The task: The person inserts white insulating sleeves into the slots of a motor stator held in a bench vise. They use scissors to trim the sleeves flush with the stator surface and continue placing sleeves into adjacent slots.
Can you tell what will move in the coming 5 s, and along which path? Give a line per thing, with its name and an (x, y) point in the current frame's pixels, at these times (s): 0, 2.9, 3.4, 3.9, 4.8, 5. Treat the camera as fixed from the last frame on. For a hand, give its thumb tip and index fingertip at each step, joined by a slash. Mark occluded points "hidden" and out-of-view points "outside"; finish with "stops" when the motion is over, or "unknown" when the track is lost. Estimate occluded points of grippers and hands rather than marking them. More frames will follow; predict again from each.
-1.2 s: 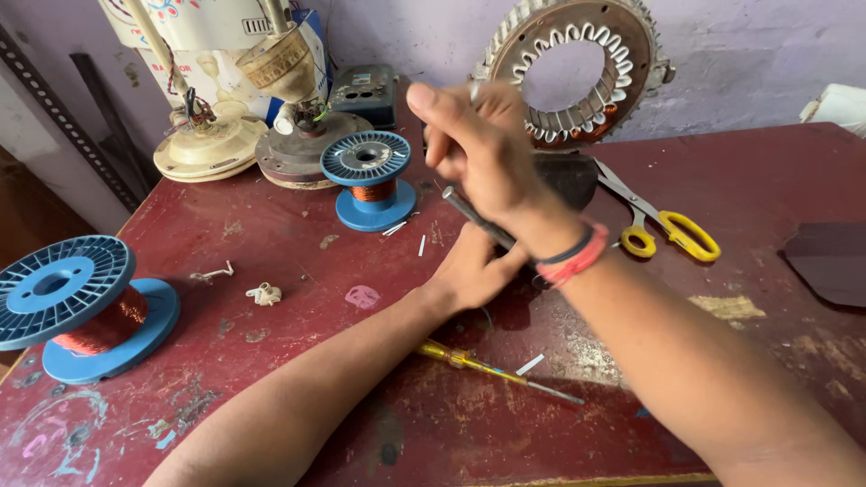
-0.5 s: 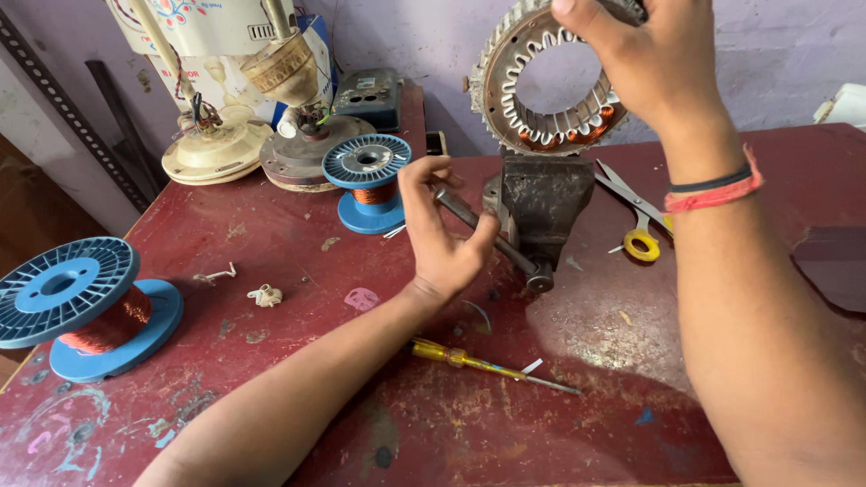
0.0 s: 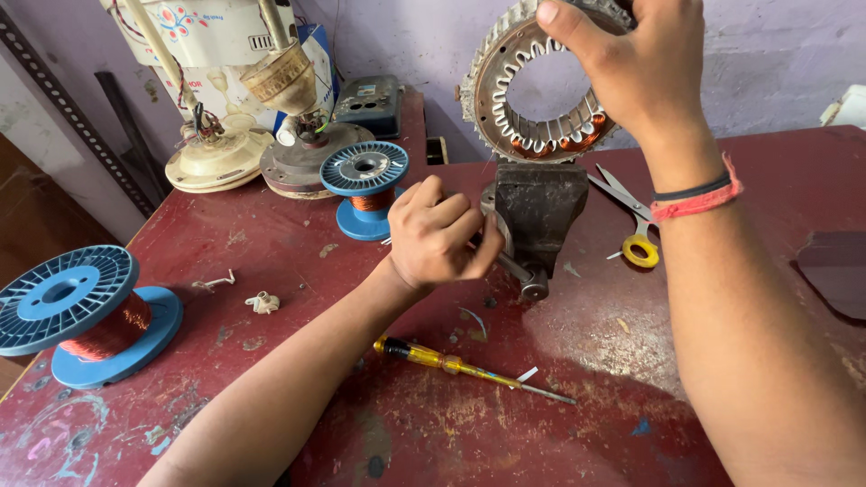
ring-shaped motor stator: (548, 81) hidden hidden (561, 76) (560, 66) (559, 69)
steel vise handle rod: (498, 254) (510, 283) hidden hidden hidden hidden
left hand: (489, 215)/(465, 232) (482, 306)/(484, 287) (593, 288)/(593, 271) (600, 274)/(644, 248) (619, 265)/(673, 215) (612, 229)/(635, 186)

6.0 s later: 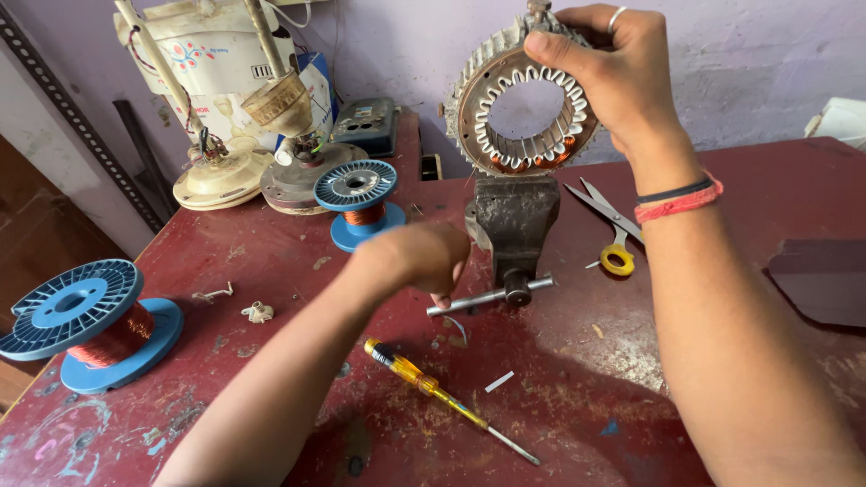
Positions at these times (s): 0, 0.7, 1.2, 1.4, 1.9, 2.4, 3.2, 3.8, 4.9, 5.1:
ring-shaped motor stator: (524, 100) (523, 103) (527, 105) (531, 87) (527, 69) (549, 91) (539, 96) (530, 101) stops
left hand: (444, 310)/(448, 292) (504, 54)/(494, 26) (487, 43)/(472, 20) (483, 31)/outside (429, 44)/(436, 38) (486, 55)/(520, 60) (467, 59)/(475, 67) (463, 56)/(495, 79) (472, 70)/(488, 83) (472, 70)/(486, 84)
right hand: (532, 46)/(541, 35) (544, 42)/(548, 25) (669, 29)/(598, 70) (690, 9)/(614, 52) (631, 3)/outside (614, 1)/(618, 50) (597, 5)/(589, 34) (576, 15)/(593, 70) (548, 22)/(577, 73) (573, 14)/(598, 59)

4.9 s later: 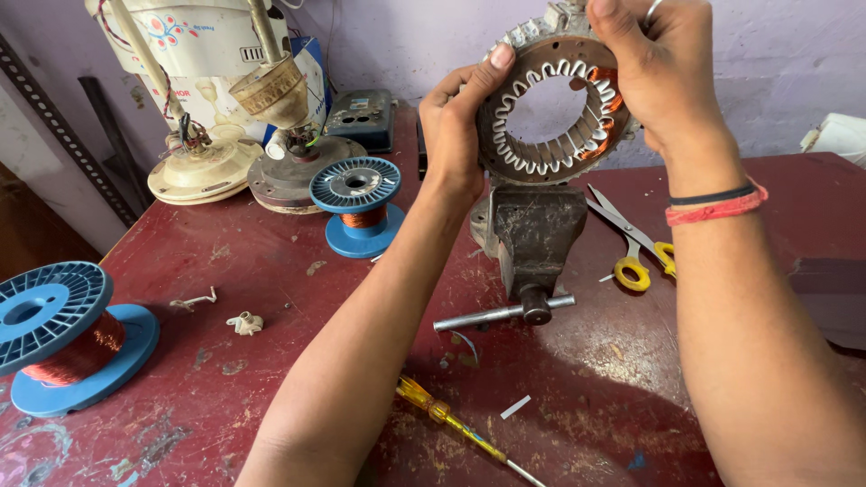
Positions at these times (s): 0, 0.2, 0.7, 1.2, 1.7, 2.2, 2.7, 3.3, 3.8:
steel vise handle rod: (503, 314) (503, 314) (503, 314) (502, 312) (576, 297) (575, 309) (553, 305) (500, 299) (490, 295)
right hand: (597, 5)/(618, 67) outside/(642, 53) (564, 211)/(581, 224) (568, 304)/(586, 319) (644, 280)/(657, 292) (622, 317)/(635, 310) (534, 302)/(601, 281) (511, 285)/(547, 266) (476, 300)/(478, 272)

